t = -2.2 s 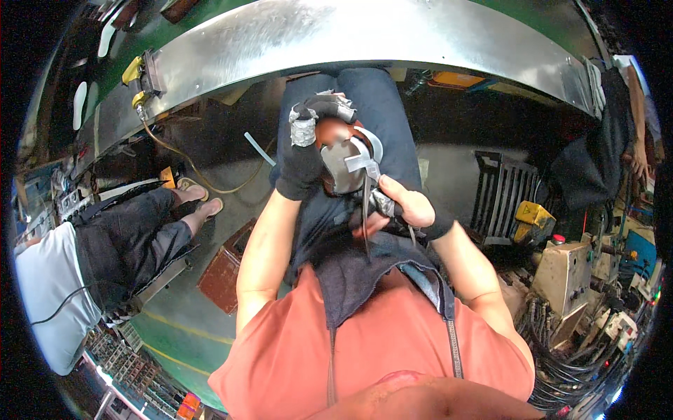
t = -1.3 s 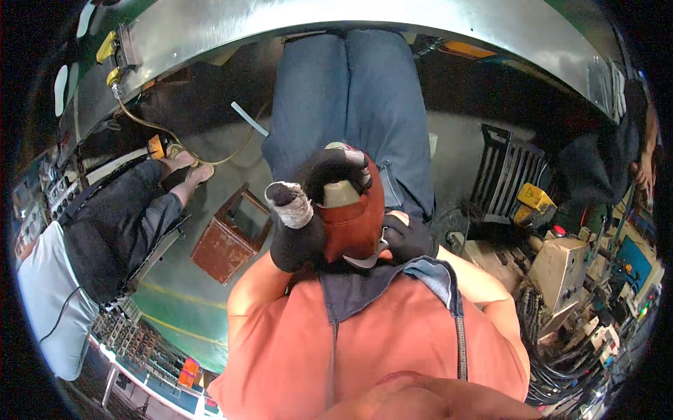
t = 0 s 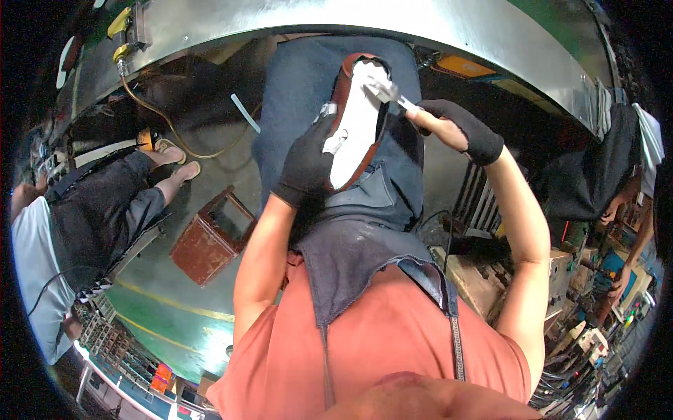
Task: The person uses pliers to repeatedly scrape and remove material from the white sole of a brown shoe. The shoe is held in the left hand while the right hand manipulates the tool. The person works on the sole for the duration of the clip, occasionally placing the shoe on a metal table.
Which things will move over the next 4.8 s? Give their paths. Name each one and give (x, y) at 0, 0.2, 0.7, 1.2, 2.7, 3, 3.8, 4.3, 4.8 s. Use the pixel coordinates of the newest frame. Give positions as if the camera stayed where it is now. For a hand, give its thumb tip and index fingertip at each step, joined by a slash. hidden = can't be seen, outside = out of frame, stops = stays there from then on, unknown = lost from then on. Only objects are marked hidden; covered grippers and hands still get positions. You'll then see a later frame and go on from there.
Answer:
metal lasting pliers: (387, 92) (368, 110) (365, 114) (389, 144) (378, 138) (448, 151) (375, 145) (354, 169) (363, 109)
brown shoe with white sole: (355, 121) (355, 118) (357, 112) (361, 119) (354, 111) (278, 140) (359, 109) (345, 101) (352, 108)
left hand: (341, 141)/(333, 112) (345, 139)/(344, 115) (364, 113)/(350, 77) (353, 154)/(340, 142) (356, 162)/(348, 133) (272, 131)/(242, 95) (362, 153)/(333, 117) (332, 106)/(334, 96) (364, 144)/(338, 99)
right hand: (407, 113)/(414, 124) (389, 127)/(410, 129) (394, 141)/(398, 133) (407, 160)/(413, 178) (390, 156)/(390, 171) (447, 172)/(428, 191) (391, 154)/(405, 142) (375, 173)/(382, 161) (385, 128)/(394, 125)

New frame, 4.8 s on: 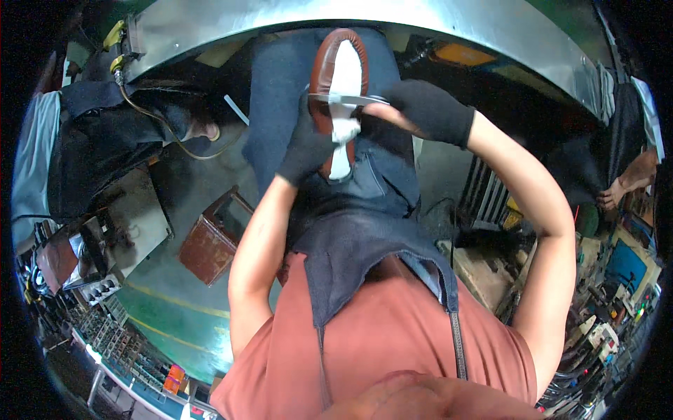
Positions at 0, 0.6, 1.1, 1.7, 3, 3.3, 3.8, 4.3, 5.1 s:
metal lasting pliers: (349, 100) (394, 135) (386, 97) (390, 94) (320, 138) (329, 121) (343, 95) (356, 72) (337, 71)
brown shoe with white sole: (339, 100) outside hidden hidden hidden hidden hidden hidden hidden
brown shoe with white sole: hidden hidden outside outside (311, 137) (299, 201) (327, 199) (326, 126) (331, 121)
left hand: (356, 135)/(329, 92) outside outside outside (256, 105)/(320, 99) (342, 235)/(299, 170) (316, 181)/(313, 144) (303, 108)/(305, 92) (332, 99)/(311, 81)
right hand: (372, 117)/(384, 114) (399, 139)/(382, 167) (389, 74)/(381, 99) (392, 88)/(382, 117) (320, 166)/(320, 162) (349, 255)/(349, 233) (383, 235)/(373, 218) (373, 74)/(373, 107) (361, 95)/(389, 88)

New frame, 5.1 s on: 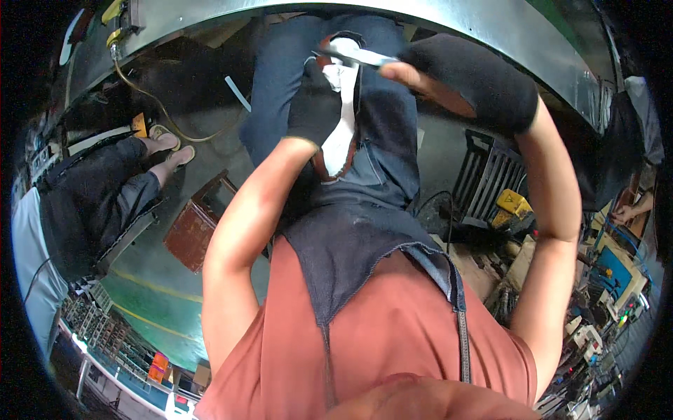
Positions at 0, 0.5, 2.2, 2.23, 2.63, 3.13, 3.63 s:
metal lasting pliers: (360, 57) (373, 132) (375, 112) (373, 113) (337, 178) (390, 93) (366, 124)
brown shoe with white sole: (340, 107) (342, 111) (352, 84) (352, 86) (350, 79) (365, 90) (365, 90)
left hand: (342, 85)/(321, 64) (329, 144)/(328, 132) (359, 131)/(328, 92) (359, 124)/(326, 87) (352, 92)/(331, 60) (372, 110)/(345, 66) (373, 90)/(358, 68)
right hand: (383, 84)/(409, 81) (392, 145)/(404, 166) (390, 124)/(407, 117) (391, 127)/(407, 120) (365, 173)/(374, 148) (404, 112)/(417, 114) (401, 149)/(423, 130)

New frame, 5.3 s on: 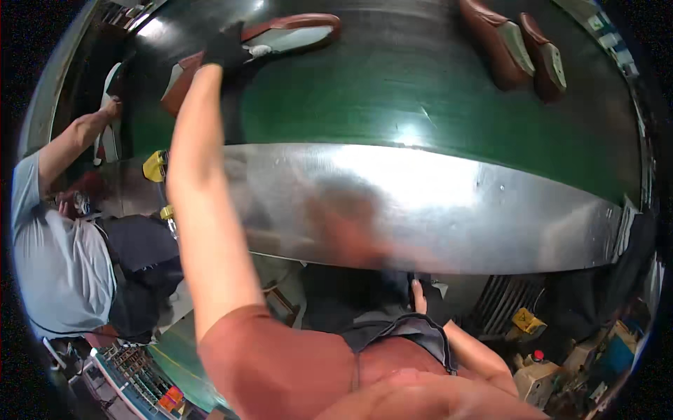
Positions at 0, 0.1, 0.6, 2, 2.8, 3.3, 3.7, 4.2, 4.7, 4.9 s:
metal lasting pliers: (411, 286) (410, 284) (409, 286) hidden hidden (399, 311) (401, 317) (408, 330) (411, 331) (400, 338)
brown shoe with white sole: (286, 37) (295, 26) (299, 74) (361, 386) (369, 384) (378, 315) (384, 317) (386, 308) (392, 298) (391, 300)
left hand: (274, 47)/(250, 17) (273, 49)/(248, 30) (265, 104)/(284, 91) (346, 384)/(367, 361) (365, 376)/(377, 349) (376, 315)/(364, 293) (369, 330)/(367, 314) (392, 306)/(371, 280) (379, 327)/(373, 311) (386, 326)/(372, 309)
right hand: (415, 279)/(409, 291) (414, 280)/(409, 289) (413, 297)/(406, 303) (373, 373)/(373, 366) (380, 386)/(381, 372) (404, 320)/(395, 327) (407, 331)/(423, 324) (421, 350)/(439, 337) (416, 344)/(423, 346) (406, 361)/(417, 355)

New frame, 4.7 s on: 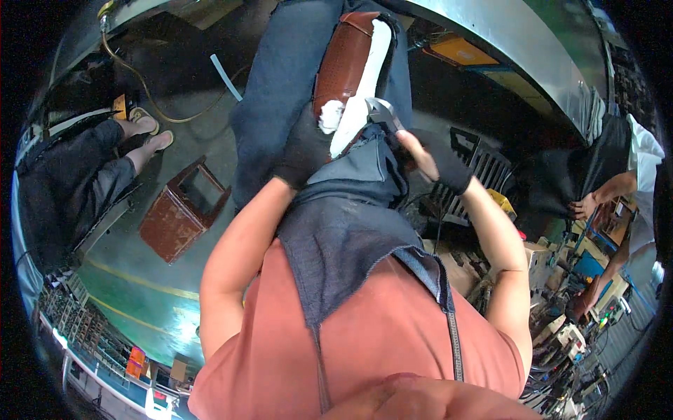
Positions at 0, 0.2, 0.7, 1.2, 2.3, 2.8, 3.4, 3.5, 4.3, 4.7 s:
metal lasting pliers: (386, 118) (380, 86) (410, 105) (458, 115) (348, 107) (361, 69) (391, 137) (385, 131) (379, 86) (376, 65)
brown shoe with white sole: (353, 80) (352, 71) (362, 76) (346, 76) (339, 59) (347, 68) (345, 28) outside hidden hidden
left hand: (338, 124)/(327, 108) (349, 112)/(325, 97) (356, 131)/(334, 91) (337, 69)/(305, 28) (324, 52)/(332, 53) (358, 103)/(351, 69) (349, 39)/(336, 15) outside unknown
right hand: (399, 133)/(406, 150) (399, 120)/(409, 132) (400, 122)/(391, 141) (461, 138)/(446, 154) (374, 123)/(383, 118) (381, 99)/(397, 88) (396, 144)/(376, 161) (388, 143)/(372, 160) (386, 45)/(377, 70) (388, 69)/(377, 93)

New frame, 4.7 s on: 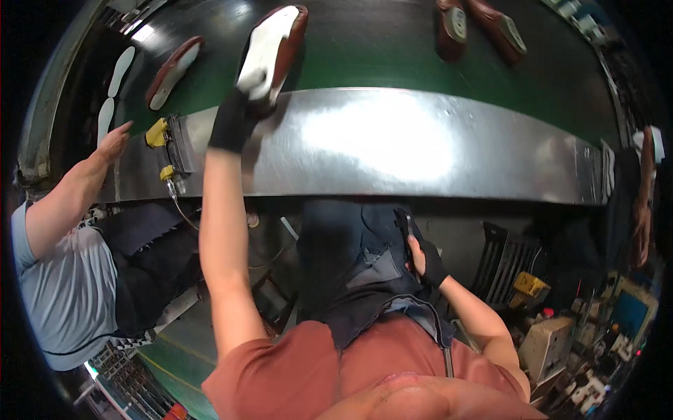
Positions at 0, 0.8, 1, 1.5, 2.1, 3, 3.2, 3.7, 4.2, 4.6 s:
metal lasting pliers: (404, 229) (368, 280) (366, 282) (367, 274) (380, 270) (403, 263) (397, 251) (392, 256) (402, 273) (410, 277)
brown shoe with white sole: (271, 55) (365, 271) (367, 273) (360, 284) (371, 339) (373, 257) (375, 264) (383, 261) (379, 260) (385, 255)
left hand: (263, 84)/(270, 78) (334, 234)/(370, 236) (341, 252)/(373, 243) (338, 260)/(364, 255) (365, 327)/(376, 306) (355, 257)/(349, 239) (365, 263)/(356, 245) (385, 276)/(364, 250) (382, 252)/(364, 230) (373, 292)/(367, 270)
right hand: (412, 235)/(407, 250) (383, 293)/(361, 290) (382, 291)/(354, 294) (372, 295)/(368, 282) (397, 341)/(397, 323) (400, 288)/(394, 291) (403, 262)/(397, 273) (408, 268)/(424, 258) (421, 291)/(435, 277) (420, 290)/(423, 299)

